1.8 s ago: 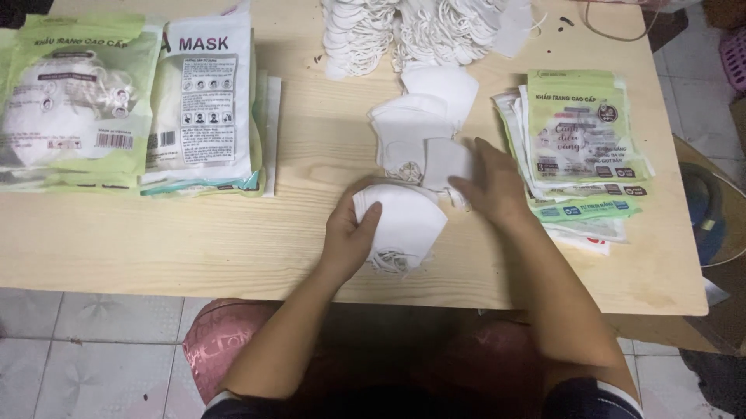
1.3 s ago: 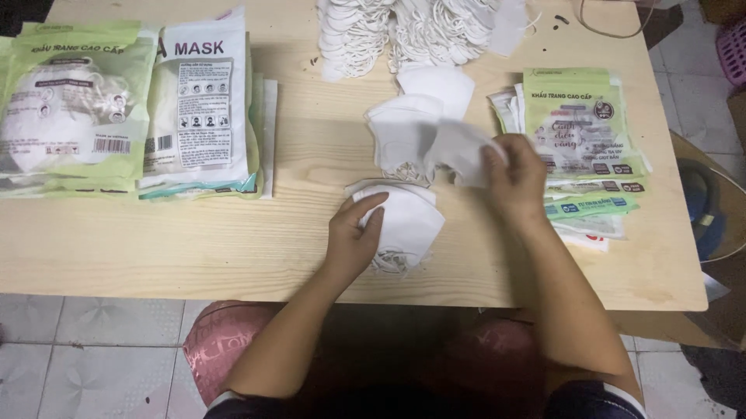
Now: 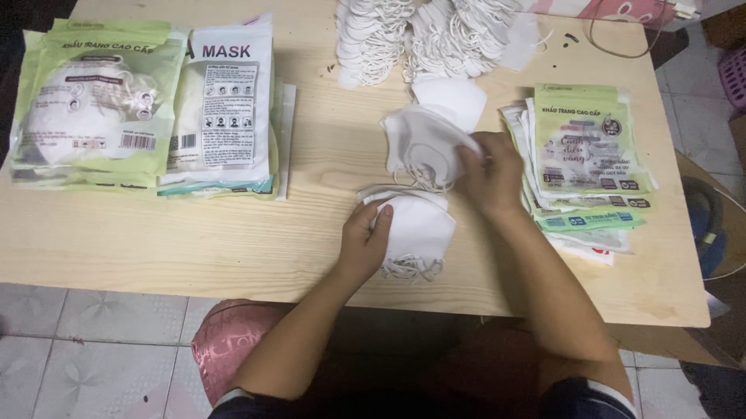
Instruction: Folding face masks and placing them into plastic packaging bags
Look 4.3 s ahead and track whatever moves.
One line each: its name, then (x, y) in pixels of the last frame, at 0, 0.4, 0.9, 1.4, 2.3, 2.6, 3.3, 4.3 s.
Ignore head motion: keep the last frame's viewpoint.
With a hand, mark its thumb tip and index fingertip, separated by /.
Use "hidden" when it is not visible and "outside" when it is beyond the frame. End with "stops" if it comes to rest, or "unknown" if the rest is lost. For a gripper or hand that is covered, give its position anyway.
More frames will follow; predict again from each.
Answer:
white folded face mask: (429, 145) (463, 197) (425, 234) (424, 235) (421, 228) hidden hidden hidden
left hand: (386, 203)/(397, 199) (380, 200)/(395, 200) (377, 201)/(395, 196) (371, 197)/(397, 196) (372, 196)/(398, 196) (377, 199)/(396, 202) (376, 196)/(397, 199) (399, 217)/(398, 211)
right hand: (467, 146)/(471, 138) (493, 188)/(499, 173) (451, 216)/(454, 204) (445, 217)/(446, 207) (448, 212)/(449, 204) (437, 222)/(440, 206) (454, 209)/(446, 203) (426, 212)/(422, 207)

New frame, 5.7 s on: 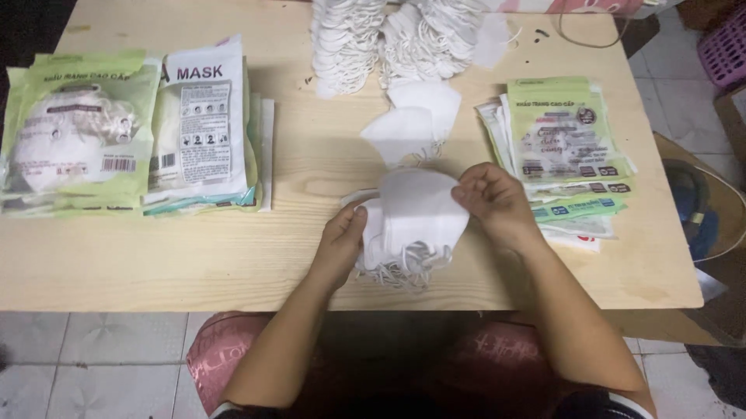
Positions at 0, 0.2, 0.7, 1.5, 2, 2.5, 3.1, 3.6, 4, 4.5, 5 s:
white folded face mask: (422, 211) (412, 219) (406, 226) (403, 228) (397, 229) hidden hidden hidden hidden hidden hidden
white folded face mask: (399, 134) (399, 134) (399, 134) (399, 134) (399, 134) (399, 134) (395, 134) (406, 224) hidden hidden hidden
left hand: (357, 206)/(372, 195) (358, 208)/(372, 197) (357, 207)/(379, 206) (358, 201)/(375, 207) (359, 204)/(377, 202) (367, 208)/(380, 210) (367, 212)/(381, 211) (356, 208)/(372, 201) (371, 213)/(379, 207) stops
right hand: (458, 190)/(464, 179) (444, 199)/(448, 192) (436, 204)/(434, 199) (430, 208)/(430, 204) (428, 212)/(428, 203) (428, 162)/(424, 152) (414, 121)/(411, 114) (426, 212)/(429, 212) (417, 221)/(422, 222) (406, 206)/(408, 188) (395, 233)/(389, 192)

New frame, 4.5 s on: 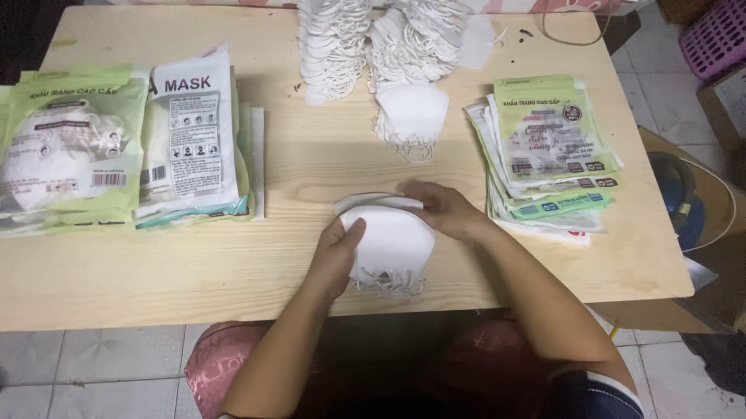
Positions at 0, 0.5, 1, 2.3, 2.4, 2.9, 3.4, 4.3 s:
white folded face mask: hidden hidden (414, 158) (416, 165) (416, 165) (413, 170) (415, 170) (394, 229)
left hand: (361, 220)/(368, 211) (361, 219)/(367, 209) (360, 218)/(366, 209) (345, 208)/(361, 204) (361, 219)/(365, 212) (361, 218)/(366, 212) (357, 217)/(366, 213) (340, 205)/(357, 202)
right hand: (398, 210)/(400, 192) (389, 237)/(382, 197) (425, 169)/(448, 116) (398, 215)/(398, 205) (396, 212)/(396, 203) (425, 185)/(445, 145) (442, 173)/(446, 163) (413, 208)/(419, 203)

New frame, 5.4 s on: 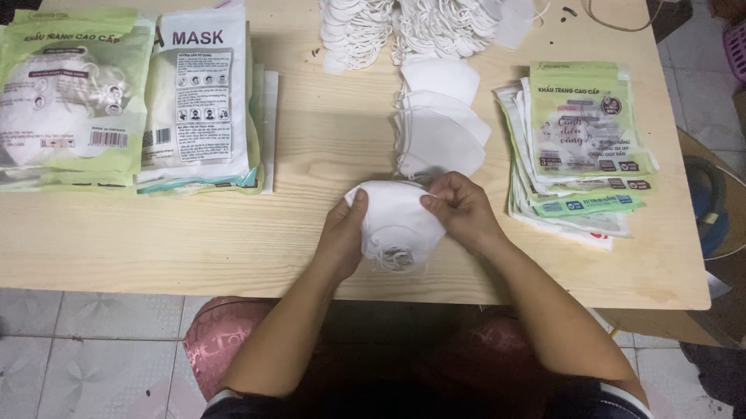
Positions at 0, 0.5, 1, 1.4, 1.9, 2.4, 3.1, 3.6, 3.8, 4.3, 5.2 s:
stack of white folded masks: (394, 223) (387, 226) (401, 223) (405, 230) (407, 231) (393, 228) (397, 227) (394, 222) (397, 225) (393, 248) (414, 235)
white folded face mask: (402, 218) (424, 211) (407, 220) hidden hidden hidden hidden hidden hidden hidden hidden
white folded face mask: (439, 143) (439, 143) (439, 143) (437, 149) (449, 148) (418, 205) (402, 221) hidden hidden hidden hidden
left hand: (361, 192)/(378, 190) (359, 187)/(375, 187) (376, 199)/(381, 191) (383, 197)/(387, 181) (380, 208)/(383, 193) (366, 192)/(375, 187) (372, 199)/(381, 195) (366, 191)/(367, 188) (370, 195)/(365, 182) (380, 218)/(382, 198) (370, 215)/(385, 188)
right hand: (425, 199)/(430, 195) (446, 186)/(453, 175) (430, 188)/(436, 184) (452, 174)/(477, 137) (485, 152)/(490, 145) (444, 187)/(448, 173) (421, 194)/(419, 187) (473, 173)/(476, 134) (431, 220)/(411, 199) (423, 255)/(412, 229) (412, 243)/(414, 211)

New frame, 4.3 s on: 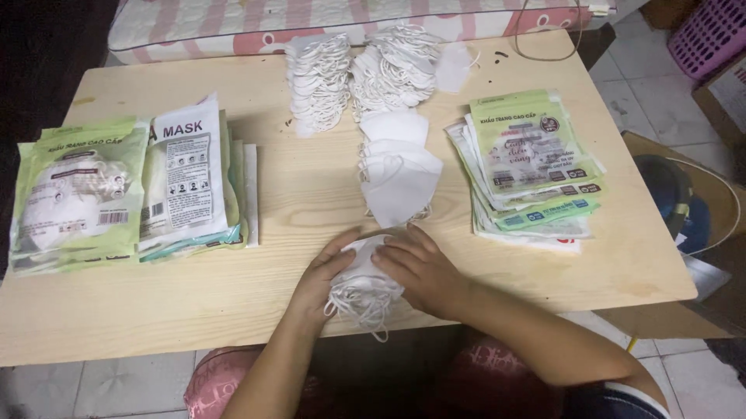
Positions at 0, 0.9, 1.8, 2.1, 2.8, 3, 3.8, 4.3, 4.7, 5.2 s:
stack of white folded masks: (366, 279) (381, 264) (372, 278) (370, 249) (348, 286) (346, 287) (342, 287) (346, 289) stops
left hand: (353, 254)/(355, 236) (335, 251)/(350, 226) (368, 275)/(369, 259) (339, 241)/(342, 221) (315, 234)/(333, 254) (318, 234)/(333, 255) (321, 233)/(337, 258) (324, 234)/(338, 258) (322, 232)/(335, 255) (329, 236)/(346, 255)
right hand: (393, 282)/(374, 258) (383, 272)/(380, 243) (387, 284)/(386, 228) (386, 252)/(391, 233) (358, 288)/(355, 274) (360, 289)/(356, 270) (363, 268)/(354, 239) (352, 294)/(345, 273) (368, 280)/(351, 272) (355, 295)/(345, 275)

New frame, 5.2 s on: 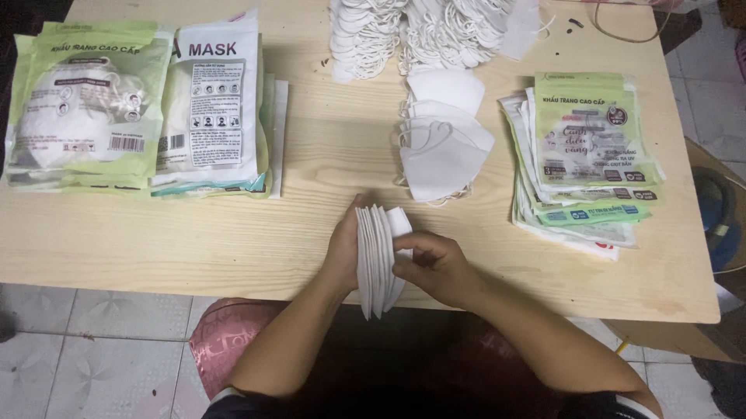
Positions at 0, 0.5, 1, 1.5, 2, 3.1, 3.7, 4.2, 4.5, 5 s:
left hand: (366, 197)/(381, 221) (367, 194)/(383, 211) (360, 201)/(380, 210) (362, 204)/(377, 208) (362, 197)/(378, 206) (362, 203)/(377, 217) (363, 199)/(377, 216) (363, 201)/(378, 217) (365, 197)/(382, 214) (370, 199)/(376, 212)
right hand: (389, 267)/(382, 244) (398, 258)/(383, 243) (412, 255)/(403, 225) (394, 270)/(385, 238) (395, 265)/(388, 239) (401, 262)/(393, 234) (407, 248)/(387, 226) (408, 256)/(401, 226) (405, 257)/(396, 226) (399, 268)/(413, 205)

